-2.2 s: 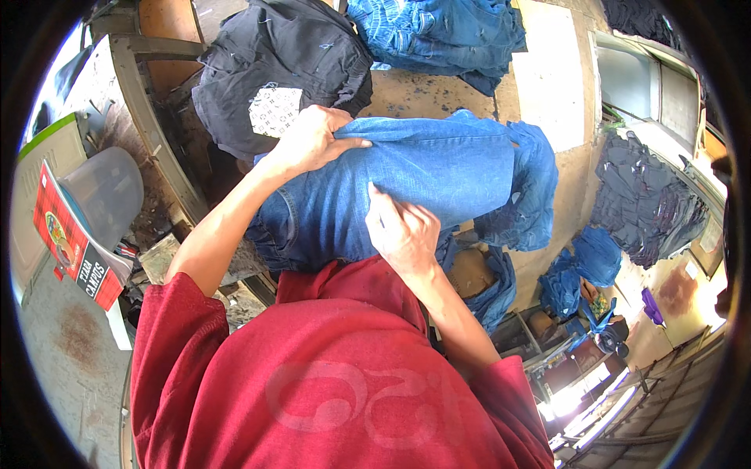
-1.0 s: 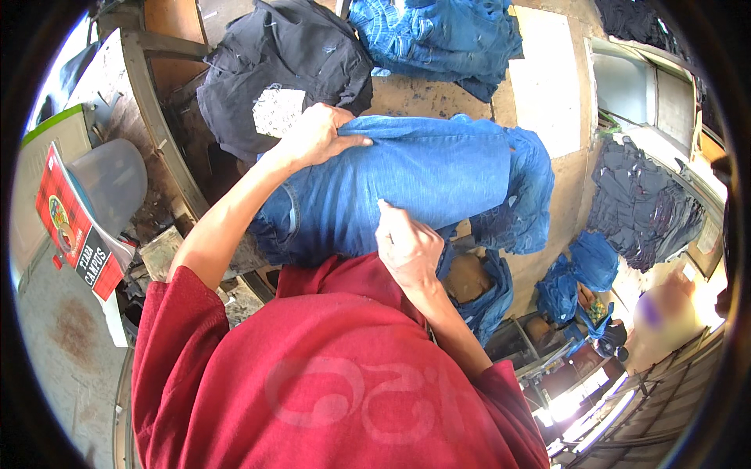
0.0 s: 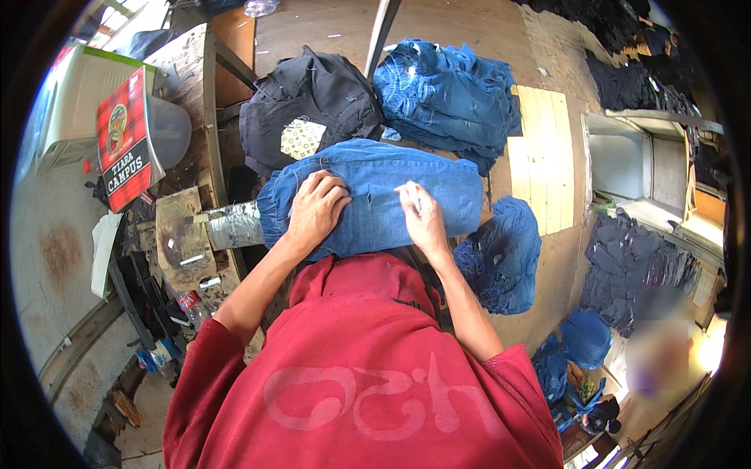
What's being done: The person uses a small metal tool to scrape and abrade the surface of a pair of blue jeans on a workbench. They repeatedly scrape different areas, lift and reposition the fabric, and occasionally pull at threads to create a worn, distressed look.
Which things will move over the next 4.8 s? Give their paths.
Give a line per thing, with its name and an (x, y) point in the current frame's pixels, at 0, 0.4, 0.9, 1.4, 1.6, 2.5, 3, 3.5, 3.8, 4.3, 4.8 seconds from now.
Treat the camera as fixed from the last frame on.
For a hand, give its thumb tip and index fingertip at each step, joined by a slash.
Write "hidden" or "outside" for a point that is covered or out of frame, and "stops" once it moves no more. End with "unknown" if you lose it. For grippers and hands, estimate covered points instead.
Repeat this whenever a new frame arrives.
small white cutting tool: (414, 199) (383, 194) (392, 203) (396, 205) (403, 203) (389, 216) (393, 222) (396, 223) (399, 217) (389, 223) (385, 222)
left hand: (348, 201)/(344, 192) (348, 201)/(343, 197) (358, 210)/(353, 201) (368, 204)/(367, 210) (356, 202)/(358, 208) (357, 204)/(355, 209) (371, 220)/(368, 229) (373, 221)/(369, 229) (367, 221)/(367, 229) (362, 224)/(361, 229) (361, 224)/(360, 234)
right hand: (397, 194)/(398, 193) (360, 195)/(365, 200) (376, 205)/(375, 207) (377, 207)/(376, 207) (383, 201)/(382, 202) (374, 218)/(374, 226) (378, 223)/(382, 227) (380, 229)/(379, 228) (382, 223)/(381, 226) (373, 229)/(372, 227) (370, 228)/(367, 230)

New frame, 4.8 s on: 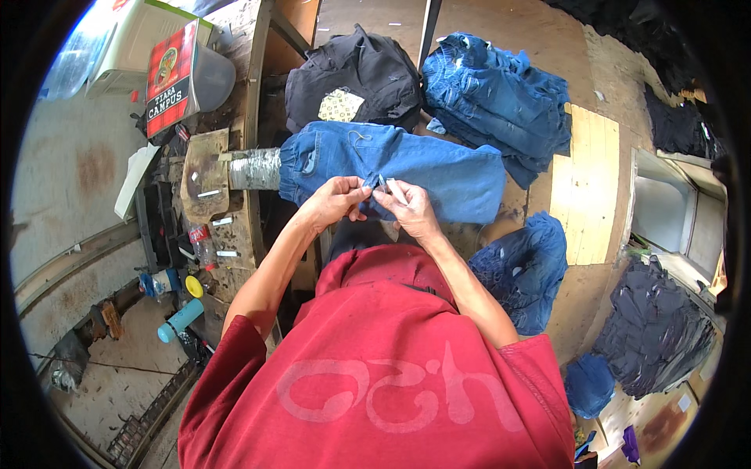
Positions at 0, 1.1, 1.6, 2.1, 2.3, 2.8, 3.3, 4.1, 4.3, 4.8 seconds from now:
blue jeans: (390, 171) (384, 169) (385, 168) (385, 169) (385, 168) (383, 167) (384, 166) (410, 157) (406, 155) (380, 167)
small white cutting tool: (395, 191) (409, 201) (403, 193) (403, 193) (405, 194) (416, 194) (421, 195) (229, 177) hidden hidden
left hand: (371, 187)/(369, 198) (373, 187)/(378, 194) (376, 195)/(375, 202) (379, 200)/(377, 204) (377, 197)/(376, 202) (385, 196)/(385, 200) (387, 190)/(387, 199) (431, 202)/(429, 190) (428, 208)/(431, 192) (406, 207)/(410, 200)
right hand: (379, 193)/(377, 196) (394, 199)/(389, 202) (387, 196)/(385, 200) (386, 194)/(388, 203) (390, 197)/(395, 196) (396, 198)/(397, 200) (401, 198)/(402, 198) (227, 192)/(227, 175) (220, 194)/(221, 175) (237, 158)/(236, 147)

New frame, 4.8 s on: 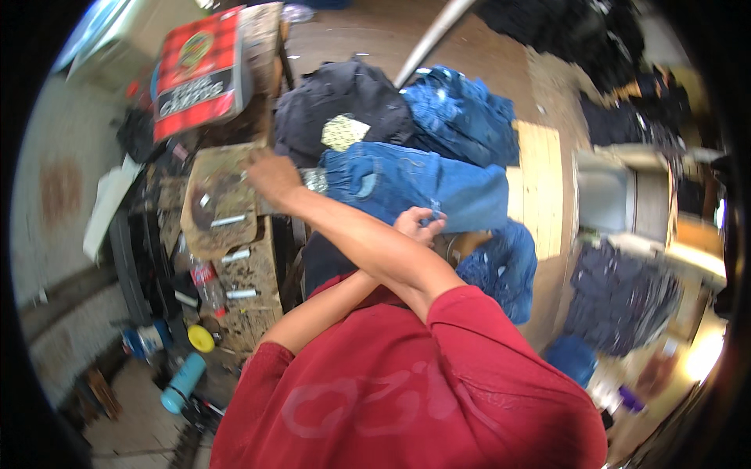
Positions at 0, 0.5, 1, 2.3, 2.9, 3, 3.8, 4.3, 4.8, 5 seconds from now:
blue jeans: (413, 188) (429, 194) (423, 193) (419, 194) (422, 190) (423, 190) (420, 188) stops
small white cutting tool: hidden hidden (465, 208) (452, 224) (481, 206) (484, 207) hidden hidden hidden hidden
flat metal scraper blade: (250, 168) (346, 156) (453, 205) (444, 222) (467, 195) (469, 191) (453, 173) (439, 181) (432, 179) (434, 176)
left hand: (443, 222)/(441, 215) (431, 216)/(432, 218) (426, 223)/(421, 227) (425, 247)/(412, 226) (429, 215)/(415, 187) (427, 184)/(412, 157) (419, 158)/(401, 131) (420, 167)/(398, 127) stops
right hand: (250, 181)/(247, 169) (365, 161)/(366, 159) (450, 203)/(465, 205) (445, 214)/(458, 218) (469, 198)/(480, 205) (468, 196)/(478, 204) (443, 181)/(449, 190) stops

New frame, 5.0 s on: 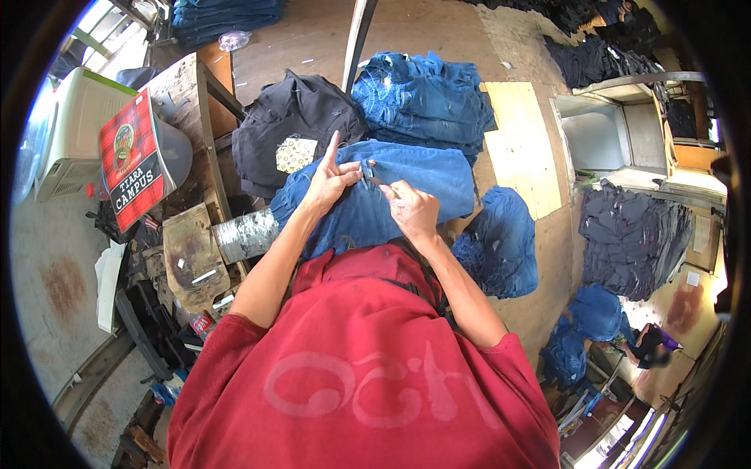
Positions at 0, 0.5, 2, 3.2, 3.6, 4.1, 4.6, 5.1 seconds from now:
flat metal scraper blade: (379, 183) (410, 171) (460, 172) (436, 183) (415, 183) (441, 176) (437, 176) (443, 182)
left hand: (360, 173)/(334, 135) (371, 179)/(342, 137) (428, 198)/(428, 180) (362, 193)/(359, 172) (396, 199)/(395, 193) (409, 197)/(401, 189) (414, 194)/(415, 198) (429, 198)/(426, 202)
right hand: (389, 182)/(398, 191) (413, 176)/(418, 187) (458, 178)/(465, 177) (434, 191)/(435, 191) (410, 192)/(415, 200) (429, 185)/(431, 192) (426, 188)/(433, 200) (434, 191)/(434, 197)

